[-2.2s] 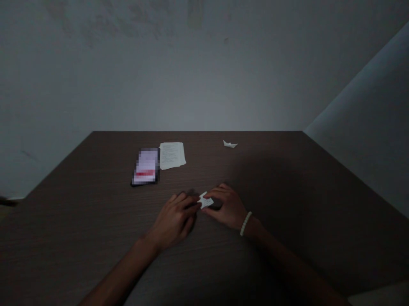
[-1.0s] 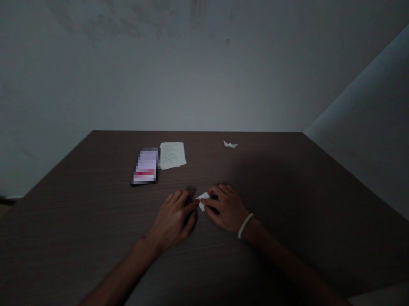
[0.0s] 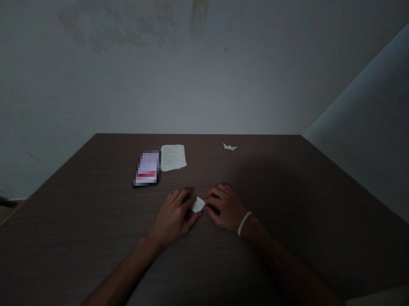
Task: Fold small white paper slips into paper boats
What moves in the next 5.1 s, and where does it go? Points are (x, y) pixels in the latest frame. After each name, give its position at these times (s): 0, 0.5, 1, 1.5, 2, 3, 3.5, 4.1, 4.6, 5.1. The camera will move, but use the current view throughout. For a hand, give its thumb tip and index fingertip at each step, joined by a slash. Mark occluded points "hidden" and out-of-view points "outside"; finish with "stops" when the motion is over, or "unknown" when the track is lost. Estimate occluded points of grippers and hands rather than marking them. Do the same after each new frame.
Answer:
left hand: (199, 212)/(198, 200) (198, 212)/(199, 198) (197, 208)/(198, 196) (195, 205)/(196, 206) (188, 207)/(195, 205) (199, 208)/(199, 205) (197, 208)/(199, 194) (194, 205)/(197, 205) (190, 208)/(197, 208) (201, 217)/(203, 207)

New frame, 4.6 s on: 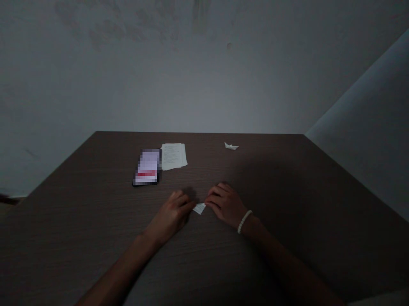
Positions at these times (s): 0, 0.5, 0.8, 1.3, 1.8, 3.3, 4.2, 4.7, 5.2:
left hand: (190, 208)/(198, 208) (202, 216)/(204, 207) (201, 214)/(204, 211) (202, 215)/(204, 215) (202, 215)/(203, 217) (200, 216)/(204, 216) (202, 216)/(206, 214) (199, 216)/(206, 212) (198, 216)/(204, 214)

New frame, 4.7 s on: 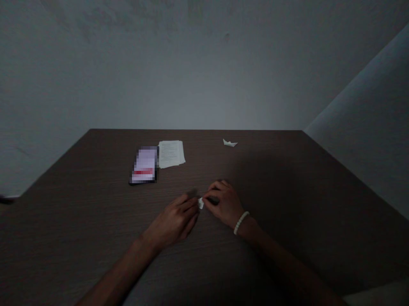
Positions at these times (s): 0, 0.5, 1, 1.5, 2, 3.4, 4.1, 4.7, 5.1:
left hand: (198, 214)/(205, 210) (197, 214)/(203, 211) (194, 213)/(193, 217) (192, 212)/(194, 214) (193, 213)/(202, 202) (191, 212)/(195, 209) (191, 213)/(195, 210) stops
right hand: (203, 199)/(204, 200) (201, 198)/(205, 199) (202, 198)/(205, 198) (202, 198)/(205, 199) (203, 197)/(204, 198) (210, 206)/(203, 209) (211, 208)/(205, 210) (210, 208)/(202, 207) (208, 203)/(204, 202)

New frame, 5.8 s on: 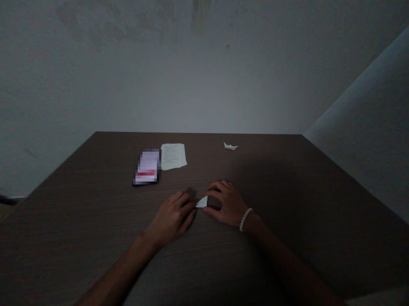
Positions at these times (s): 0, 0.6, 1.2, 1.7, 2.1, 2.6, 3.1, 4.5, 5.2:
left hand: (194, 210)/(197, 209) (196, 207)/(196, 207) (196, 207)/(196, 206) (196, 206)/(196, 206) (196, 206)/(194, 207) (194, 204)/(193, 204) (195, 202)/(195, 203) (196, 204)/(195, 208) (193, 205)/(195, 201)
right hand: (204, 210)/(205, 196) (202, 213)/(205, 201) (203, 210)/(207, 201) (203, 210)/(207, 201) (202, 210)/(205, 201) (205, 201)/(205, 204) (204, 203)/(203, 204) (202, 204)/(201, 204) (202, 203)/(197, 201)

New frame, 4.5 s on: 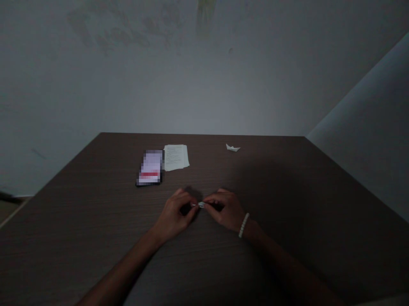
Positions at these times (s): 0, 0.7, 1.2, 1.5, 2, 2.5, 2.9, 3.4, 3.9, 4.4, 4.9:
left hand: (199, 206)/(197, 209) (195, 206)/(197, 202) (196, 204)/(200, 202) (197, 204)/(202, 203) (195, 206)/(205, 204) (195, 206)/(203, 204) (194, 208)/(202, 208) (197, 214)/(201, 214) (196, 216)/(202, 214) (197, 216)/(203, 209) (200, 207)/(201, 209)

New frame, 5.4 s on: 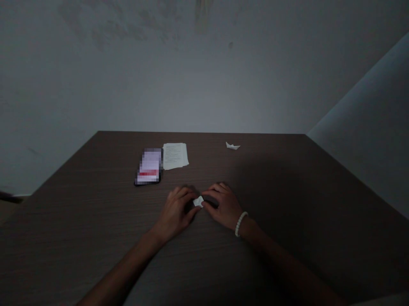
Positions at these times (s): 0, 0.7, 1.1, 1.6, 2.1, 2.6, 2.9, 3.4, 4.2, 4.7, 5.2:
left hand: (199, 207)/(200, 199) (199, 205)/(198, 210) (199, 205)/(196, 213) (196, 203)/(199, 209) (195, 202)/(198, 204) (197, 205)/(202, 205) (195, 202)/(199, 203) (196, 204)/(198, 204) (196, 203)/(200, 202) (196, 204)/(199, 203) (196, 207)/(201, 208)
right hand: (203, 203)/(201, 197) (201, 204)/(202, 205) (201, 204)/(201, 207) (201, 203)/(203, 205) (201, 203)/(201, 204) (202, 204)/(200, 206) (201, 203)/(201, 203) (204, 201)/(205, 203) (203, 202)/(203, 203) (203, 202)/(203, 201) (205, 205)/(203, 207)

